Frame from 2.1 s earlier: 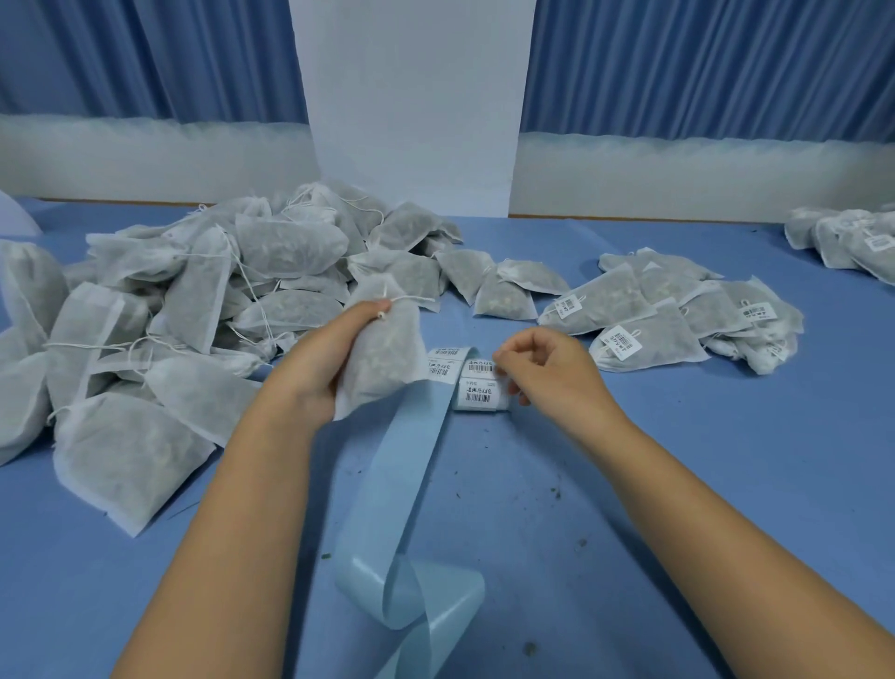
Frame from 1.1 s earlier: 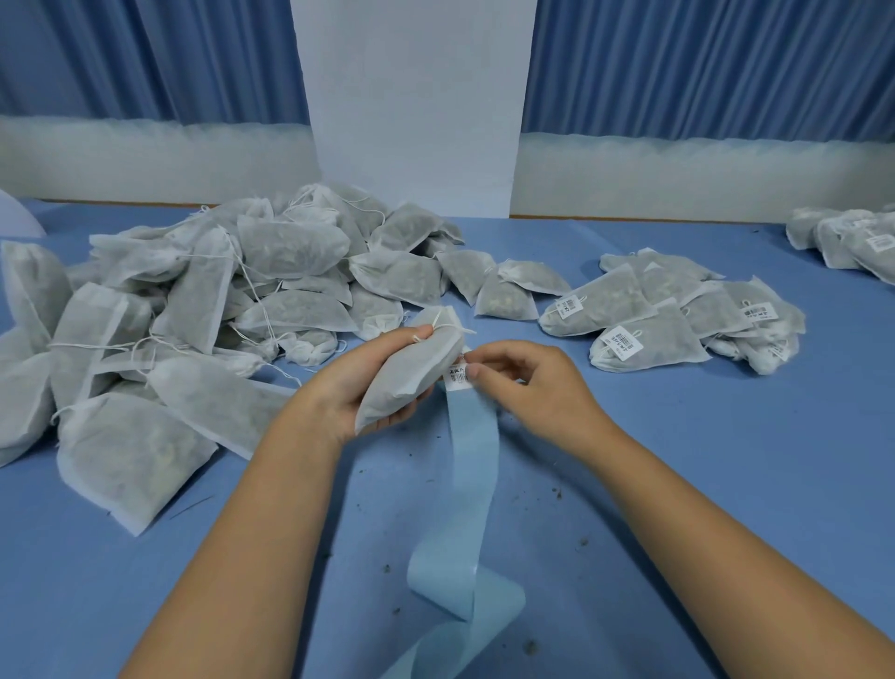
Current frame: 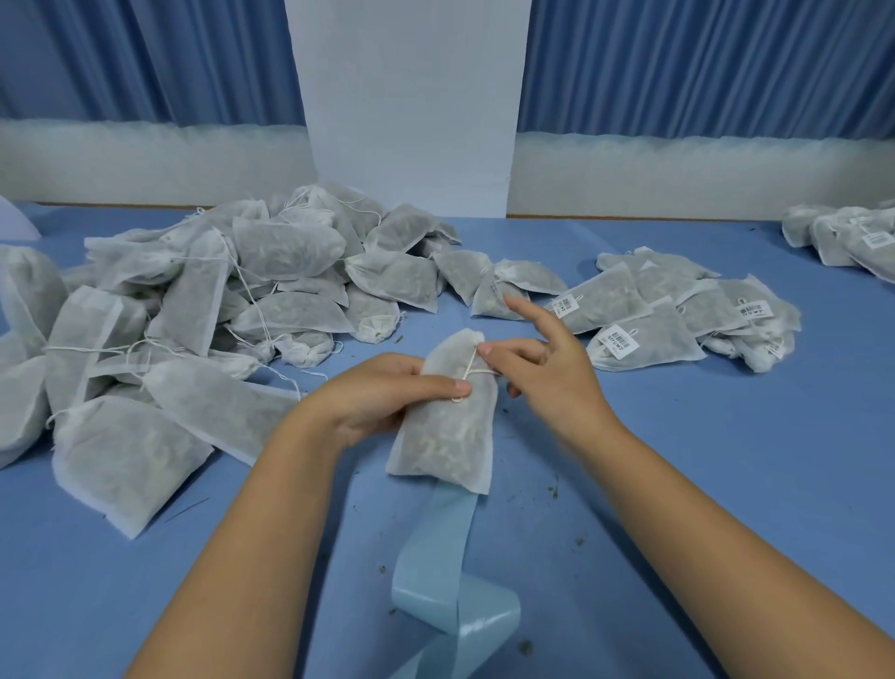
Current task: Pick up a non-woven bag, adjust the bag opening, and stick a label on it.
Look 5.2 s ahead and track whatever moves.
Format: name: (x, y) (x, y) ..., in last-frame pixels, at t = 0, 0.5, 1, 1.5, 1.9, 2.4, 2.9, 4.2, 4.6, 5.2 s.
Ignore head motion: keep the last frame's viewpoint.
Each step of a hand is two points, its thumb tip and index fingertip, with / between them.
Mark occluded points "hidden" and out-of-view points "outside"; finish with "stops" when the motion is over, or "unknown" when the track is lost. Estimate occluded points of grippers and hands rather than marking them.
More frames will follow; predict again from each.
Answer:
white non-woven drawstring bag: (449, 420) (453, 407) (457, 400) (458, 394) (481, 339) (616, 294) stops
white non-woven drawstring bag: hidden hidden hidden hidden hidden hidden hidden (416, 388) (414, 368) (388, 364)
white barcode label: (484, 350) (463, 355) (457, 359) (456, 348) (489, 298) (615, 311) stops
left hand: (472, 391)/(474, 397) (467, 382)/(466, 381) (453, 347)/(463, 367) (449, 336)/(461, 357) (445, 313)/(454, 347) (352, 354)/(349, 346) (304, 388)/(307, 374) (453, 339)/(464, 315) (451, 353)/(457, 364) (421, 338)/(428, 352)
right hand: (479, 343)/(500, 295) (471, 344)/(469, 353) (460, 359)/(473, 324) (469, 347)/(483, 349) (499, 327)/(518, 330) (513, 357)/(494, 339) (493, 366)/(474, 360) (453, 364)/(441, 380) (498, 328)/(481, 337) (477, 361)/(472, 377)

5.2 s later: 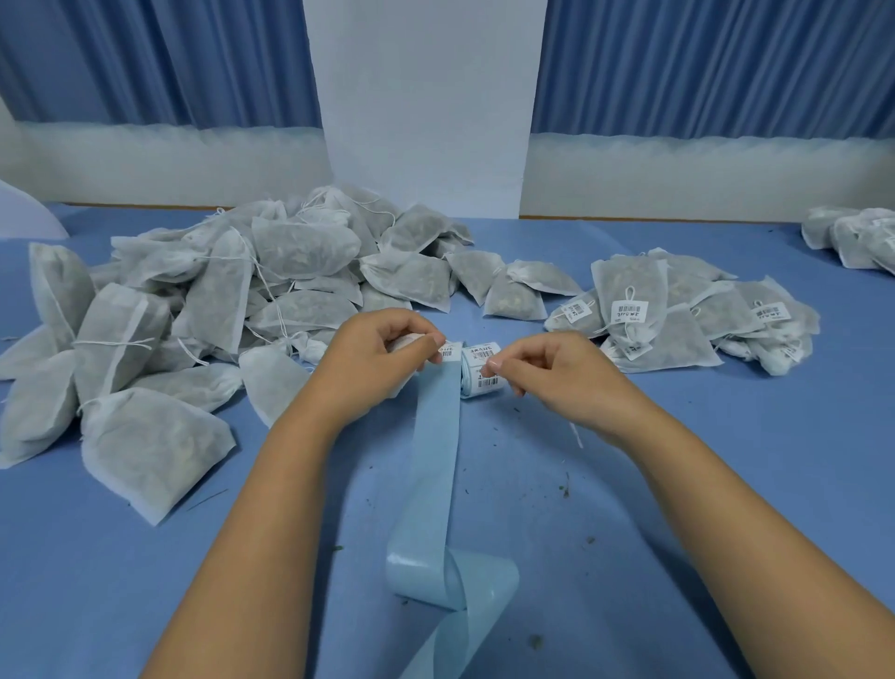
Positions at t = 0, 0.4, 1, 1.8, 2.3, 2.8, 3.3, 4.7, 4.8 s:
white non-woven drawstring bag: (403, 361) (413, 394) (418, 410) stops
left hand: (435, 336)/(442, 350) (450, 331)/(465, 338) (474, 365)/(484, 383) (463, 352)/(474, 364) (462, 356)/(470, 367) (466, 359)/(469, 378) (467, 350)/(468, 366) (469, 370)/(470, 383) (466, 370)/(468, 383)
right hand: (490, 360)/(484, 375) (487, 352)/(481, 358) (483, 357)/(474, 330) (481, 370)/(476, 370) (466, 372)/(473, 354) (475, 369)/(468, 377) (475, 363)/(473, 354) (500, 338)/(491, 350) (505, 336)/(499, 346)

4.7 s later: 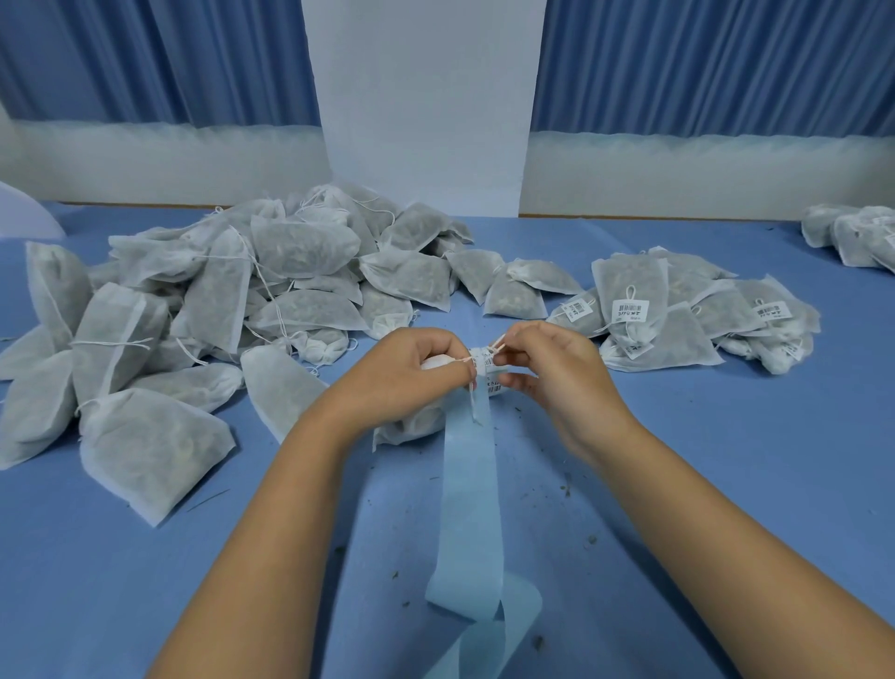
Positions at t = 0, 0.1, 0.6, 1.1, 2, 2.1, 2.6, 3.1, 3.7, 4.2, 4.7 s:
white non-woven drawstring bag: (415, 414) (416, 414) (418, 414) (419, 380) (454, 352) (452, 358) (410, 369) (426, 369) (433, 368) (435, 365) (441, 368)
white barcode label: hidden hidden hidden (462, 353) (462, 353) (462, 353) (462, 353) (470, 373) (471, 378) (469, 368) (478, 371)
left hand: (470, 370)/(471, 383) (467, 370)/(469, 383) (488, 370)/(483, 373) (431, 320)/(430, 335) (467, 325)/(462, 320) (460, 334)/(461, 335) (418, 343)/(418, 350) (427, 342)/(435, 348) (435, 350)/(445, 351) (436, 356)/(441, 360) (443, 352)/(461, 352)
right hand: (501, 338)/(492, 350) (506, 335)/(500, 345) (521, 325)/(520, 331) (521, 304)/(513, 307) (466, 357)/(459, 356) (464, 359)/(461, 359) (476, 356)/(504, 351) (467, 396)/(474, 353) (476, 382)/(465, 354) (479, 373)/(474, 355) (478, 364)/(483, 345)

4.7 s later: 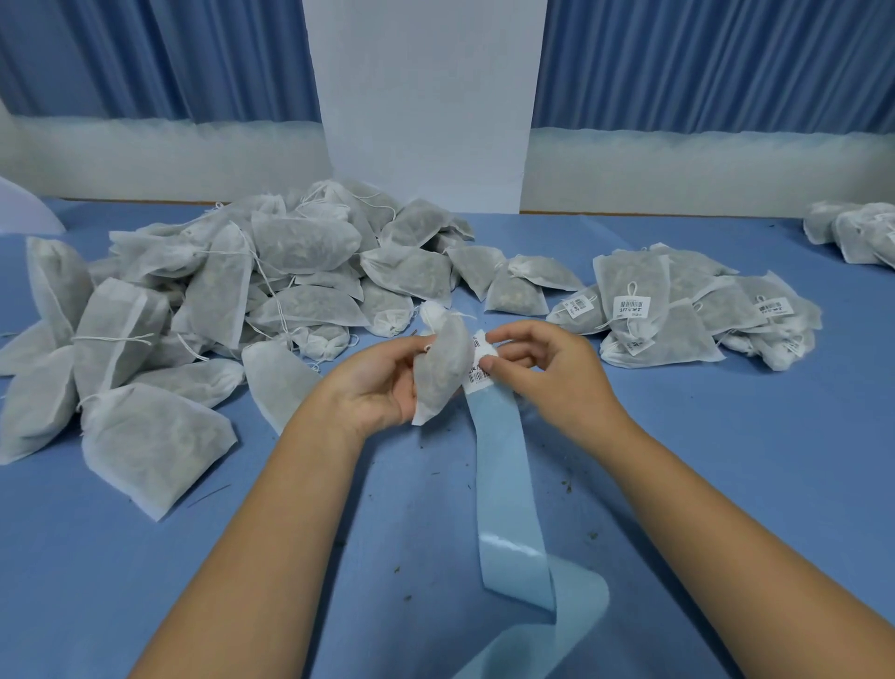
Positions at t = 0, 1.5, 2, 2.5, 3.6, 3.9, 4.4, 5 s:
white non-woven drawstring bag: (442, 364) (439, 364) (436, 360) (439, 361) (428, 371) (427, 378) (473, 389) (488, 381)
white barcode label: (480, 367) (475, 377) (473, 364) (476, 351) (522, 308) (520, 305) (514, 311) hidden
left hand: (444, 347)/(462, 348) (442, 350)/(463, 354) (437, 348)/(456, 348) (438, 350)/(457, 348) (435, 328)/(418, 364) (426, 324)/(406, 358) (477, 359)/(470, 361) (490, 348)/(482, 352)
right hand: (480, 360)/(485, 341) (489, 364)/(486, 354) (470, 384)/(466, 360) (484, 362)/(483, 362) (542, 302)/(536, 324) (535, 297)/(517, 318) (525, 309)/(504, 320) (511, 336)/(515, 343)

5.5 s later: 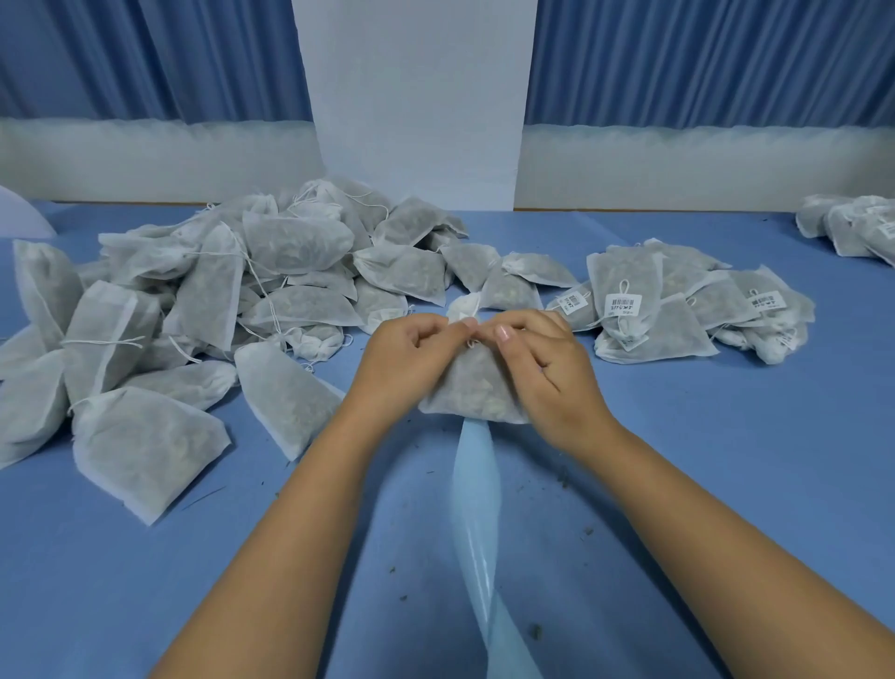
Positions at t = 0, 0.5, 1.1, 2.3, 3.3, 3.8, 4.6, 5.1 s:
white non-woven drawstring bag: (474, 375) (480, 372) (533, 311) (570, 303) stops
white non-woven drawstring bag: (299, 307) (299, 307) (299, 307) (388, 275) (417, 377) (412, 388) (413, 401) (418, 406)
white barcode label: hidden (489, 326) (550, 291) (574, 303) stops
left hand: (472, 323)/(470, 350) (474, 332)/(484, 341) (400, 317)/(413, 323) (360, 267)/(362, 270) (403, 328)/(433, 332) (471, 358)/(469, 348) (472, 352)/(474, 358) (460, 332)/(478, 339)
right hand: (498, 327)/(467, 334) (498, 328)/(487, 334) (548, 318)/(548, 318) (538, 343)/(517, 340) (470, 356)/(476, 342) (470, 362)/(492, 366) (501, 317)/(503, 324) (497, 332)/(491, 327)

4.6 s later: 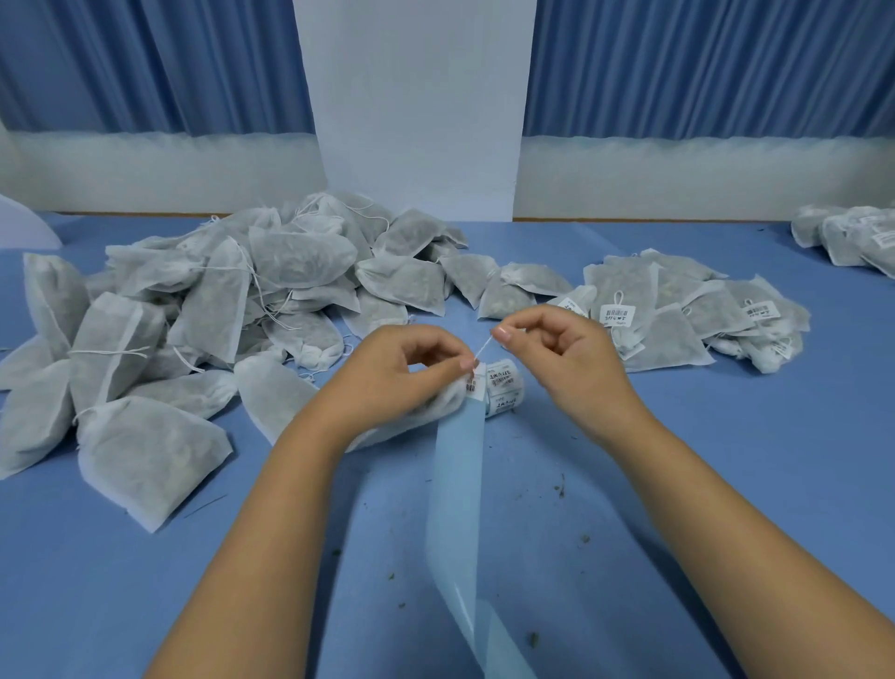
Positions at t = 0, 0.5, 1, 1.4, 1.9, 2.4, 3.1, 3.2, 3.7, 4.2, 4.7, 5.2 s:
white non-woven drawstring bag: (413, 410) (416, 415) (395, 436) (396, 437) (405, 443) (413, 440) (404, 452) (401, 453) (405, 446) (408, 439) (401, 454) (402, 455)
left hand: (470, 362)/(472, 368) (459, 343)/(475, 349) (470, 370)/(475, 385) (448, 352)/(460, 370) (459, 361)/(476, 372) (460, 358)/(471, 362) (458, 366)/(459, 375) (458, 366)/(466, 371) (460, 353)/(477, 364) (459, 346)/(476, 355) (490, 378)/(480, 371) (481, 361)/(487, 386)
right hand: (499, 327)/(500, 335) (495, 342)/(488, 337) (490, 344)/(484, 340) (479, 353)/(478, 341) (469, 376)/(472, 374) (474, 374)/(480, 371) (471, 372)/(464, 384) (472, 370)/(465, 384) (480, 361)/(483, 349) (473, 360)/(466, 350) (480, 348)/(476, 347) (517, 325)/(512, 330)

